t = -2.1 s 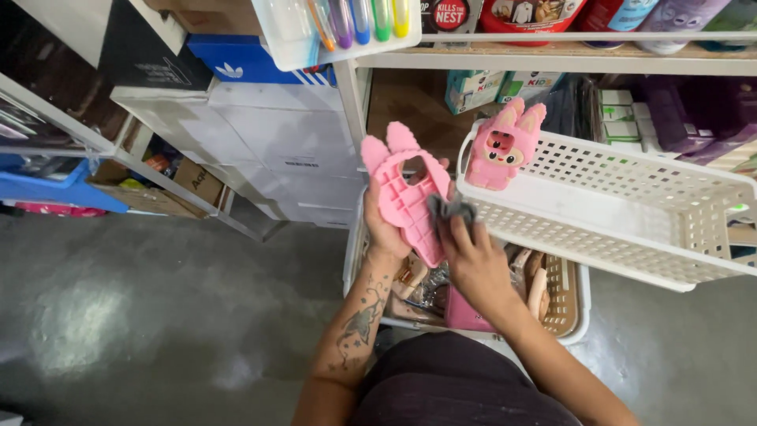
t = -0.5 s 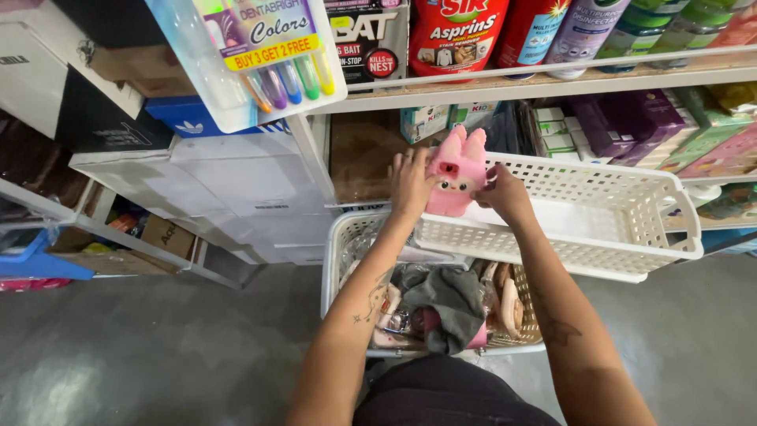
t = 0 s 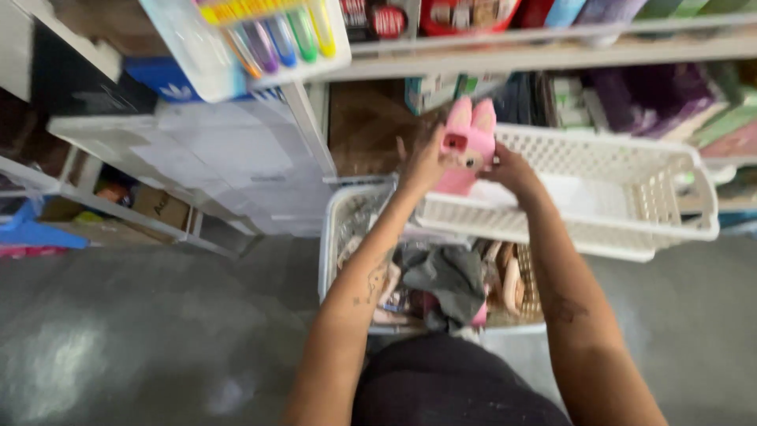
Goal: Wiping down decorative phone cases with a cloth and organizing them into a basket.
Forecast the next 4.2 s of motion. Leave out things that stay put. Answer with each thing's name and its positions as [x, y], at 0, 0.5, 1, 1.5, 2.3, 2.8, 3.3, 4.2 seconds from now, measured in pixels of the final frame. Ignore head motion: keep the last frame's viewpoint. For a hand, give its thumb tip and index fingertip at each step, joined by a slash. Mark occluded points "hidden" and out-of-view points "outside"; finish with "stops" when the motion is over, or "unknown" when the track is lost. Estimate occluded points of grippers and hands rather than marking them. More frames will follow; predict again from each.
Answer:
pink bunny-shaped phone case: [465, 151] [441, 161] stops
gray cleaning cloth: [444, 282] [438, 283] [533, 259] [521, 329] [406, 295] [480, 204] [448, 244] [407, 285]
peach phone case with brown bunny: hidden hidden hidden hidden [418, 234] [425, 282] [424, 205] [389, 219]
left hand: [456, 154]/[442, 121] [430, 244]/[425, 235] [473, 326]/[473, 282] [461, 301]/[473, 266] [388, 217]/[417, 196] [429, 243]/[437, 245] [453, 220]/[446, 185] [374, 200]/[409, 202]
right hand: [472, 176]/[483, 146] [445, 307]/[442, 276] [571, 231]/[579, 216] [515, 289]/[523, 272] [425, 297]/[402, 269] [498, 185]/[508, 159] [479, 220]/[457, 199] [415, 286]/[400, 272]

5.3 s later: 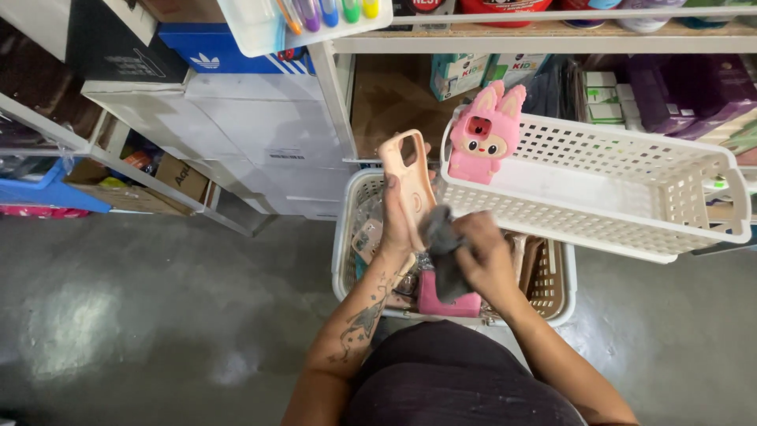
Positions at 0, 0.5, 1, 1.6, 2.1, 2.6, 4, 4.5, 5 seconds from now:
gray cleaning cloth: [445, 251] [457, 292] [457, 292] [457, 292] [451, 298] [550, 277] [463, 153] [492, 222] [511, 205]
peach phone case with brown bunny: [409, 187] [511, 131] [498, 155] [495, 145] stops
peach phone case with striped-shirt bunny: [368, 240] [368, 240] [368, 240] [405, 257] [401, 265] [431, 265] [449, 219] [465, 190] [468, 179]
left hand: [388, 171]/[403, 137] [506, 137]/[464, 80] [473, 146]/[467, 129] [427, 236]/[428, 227] [384, 280]/[402, 238] [428, 292]/[432, 244] [459, 173]/[483, 188] [438, 155]/[450, 140] [420, 158]/[459, 143]
right hand: [457, 254]/[443, 235] [520, 162]/[524, 151] [502, 167]/[506, 165] [482, 243]/[484, 219] [458, 267]/[457, 243] [578, 268]/[560, 251] [473, 179]/[459, 168] [471, 212]/[483, 179] [517, 198]/[529, 173]

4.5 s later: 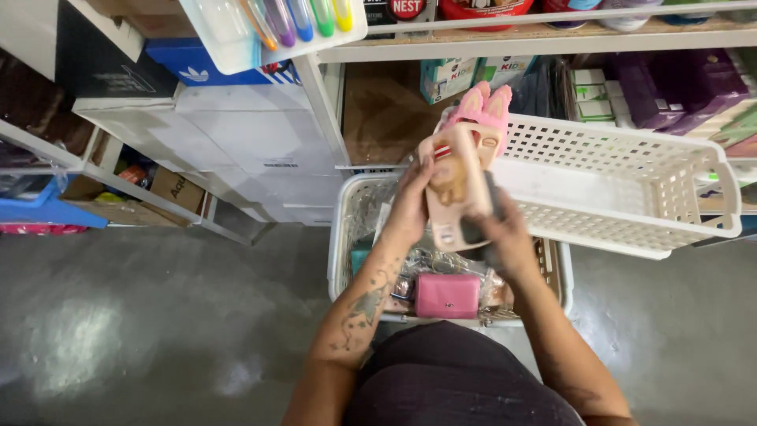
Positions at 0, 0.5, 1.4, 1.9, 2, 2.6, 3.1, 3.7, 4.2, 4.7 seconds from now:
gray cleaning cloth: [485, 219] [503, 202] [512, 196] [601, 151] [553, 178] [512, 206] [512, 212] [498, 210] [498, 205] [506, 204]
peach phone case with striped-shirt bunny: [453, 189] [454, 178] [452, 182] [493, 122] [492, 131] [469, 155] [465, 162] [453, 154] [460, 144] [453, 154]
long white perforated basket: [585, 183] [585, 183] [585, 183] [585, 183] [585, 183] [585, 183] [585, 183] [569, 179] [574, 179] [571, 153]
left hand: [427, 155]/[441, 139] [409, 158]/[449, 142] [418, 183]/[408, 147] [481, 139]/[481, 115] [485, 142]/[479, 114] [463, 164]/[453, 127] [452, 154]/[444, 128] [439, 141]/[433, 126] [428, 126]/[431, 115] [419, 146]/[415, 128]
right hand: [462, 210]/[474, 177] [507, 195]/[519, 170] [527, 186]/[526, 158] [608, 138]/[604, 102] [548, 150]/[558, 121] [487, 166]/[496, 162] [485, 171]/[497, 161] [472, 163]/[483, 156] [479, 158]/[490, 154] [478, 158]/[484, 151]

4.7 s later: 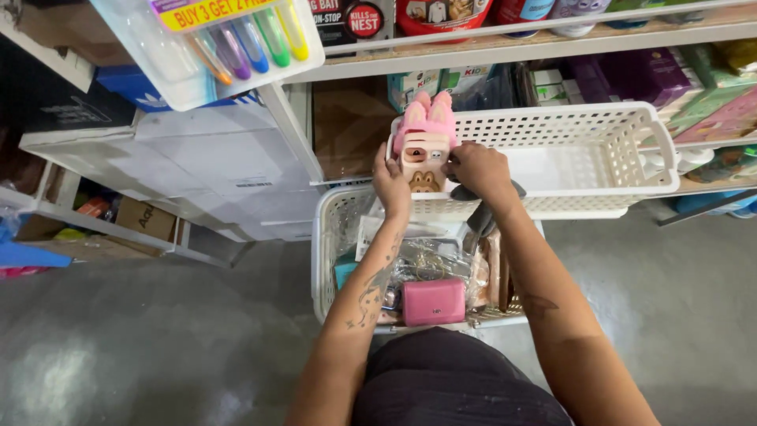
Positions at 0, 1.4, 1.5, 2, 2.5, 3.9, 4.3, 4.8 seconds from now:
gray cleaning cloth: [479, 211] [519, 283] [545, 280] [459, 187] [432, 227] [421, 260] [429, 265] [486, 186]
brown phone case with brown bunny: hidden [500, 265] [502, 260] [467, 160] [419, 167] [395, 260] [370, 227] [433, 163]
left hand: [390, 161]/[385, 144] [491, 258]/[495, 240] [501, 260]/[503, 234] [449, 159]/[475, 160] [392, 146]/[415, 139] [382, 208]/[396, 202] [321, 199]/[351, 200] [360, 137]/[400, 138]
right hand: [447, 169]/[453, 161] [509, 272]/[515, 257] [520, 276]/[520, 255] [508, 164]/[524, 125] [444, 233]/[431, 218] [424, 246]/[422, 222] [427, 271]/[414, 248] [485, 164]/[485, 116]

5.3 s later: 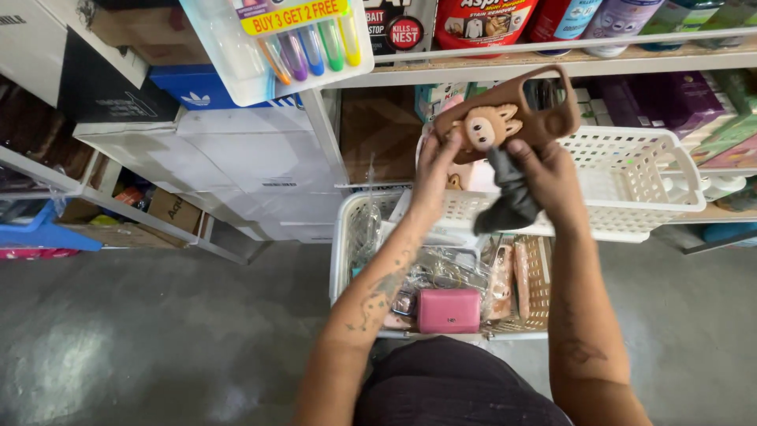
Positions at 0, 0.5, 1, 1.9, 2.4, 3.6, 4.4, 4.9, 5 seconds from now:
gray cleaning cloth: [509, 195] [515, 206] [504, 203] [547, 282] [518, 281] [571, 151] [505, 219] [552, 231] [577, 230]
brown phone case with brown bunny: [506, 116] [467, 160] [455, 169] [463, 164] [449, 166] stops
peach phone case with brown bunny: [500, 282] [500, 282] [500, 282] [500, 282] hidden [513, 218] [489, 215] [499, 212] [520, 211]
left hand: [454, 127]/[452, 120] [447, 177]/[440, 156] [440, 180]/[435, 153] [466, 169]/[451, 136] [493, 281]/[491, 272] [490, 195]/[502, 185] [491, 176]/[472, 164] [477, 225]/[472, 206] [479, 257]/[483, 241]
right hand: [505, 145]/[502, 147] [482, 174]/[490, 170] [469, 181]/[479, 173] [525, 256]/[527, 248] [516, 268]/[512, 256] [572, 162]/[599, 142] [497, 208]/[504, 191] [528, 217]/[540, 196] [547, 221]/[559, 204]

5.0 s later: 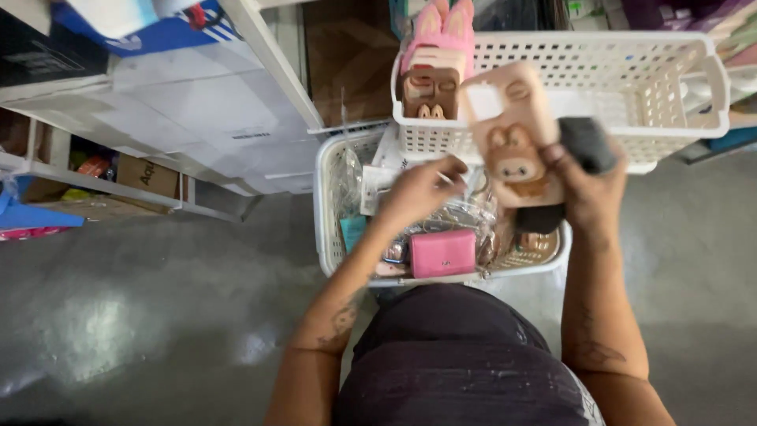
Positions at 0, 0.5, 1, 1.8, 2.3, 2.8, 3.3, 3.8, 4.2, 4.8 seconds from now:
gray cleaning cloth: [577, 154] [646, 160] [649, 149] [479, 177] [463, 143] [497, 165] [512, 183] [474, 189] [477, 201] [507, 202]
peach phone case with brown bunny: [512, 138] [594, 131] [596, 129] [408, 183] [381, 213] [395, 173] [428, 191] [380, 243] stops
brown phone case with striped-shirt bunny: hidden [499, 224] [462, 219] [414, 256] [414, 256] [416, 236] [404, 211] [384, 180] [422, 210] [450, 207]
clear plastic wrapper with green sticker: hidden [499, 222] [461, 207] [416, 260] [416, 260] [417, 229] [404, 209] [379, 162] [425, 197] [447, 205]
left hand: [469, 195]/[473, 177] [488, 198]/[502, 199] [455, 179]/[452, 178] [420, 157]/[418, 155] [439, 162]/[442, 166] [435, 165]/[430, 155] [415, 198]/[408, 191] [403, 166]/[378, 144] [448, 157]/[439, 143] [438, 190]/[429, 177]
right hand: [542, 147]/[557, 125] [617, 151]/[627, 136] [625, 143]/[615, 131] [464, 173]/[472, 159] [449, 144]/[460, 117] [469, 177]/[491, 144] [478, 188]/[489, 172] [469, 208]/[477, 181] [437, 221]/[443, 185] [481, 243]/[479, 210]

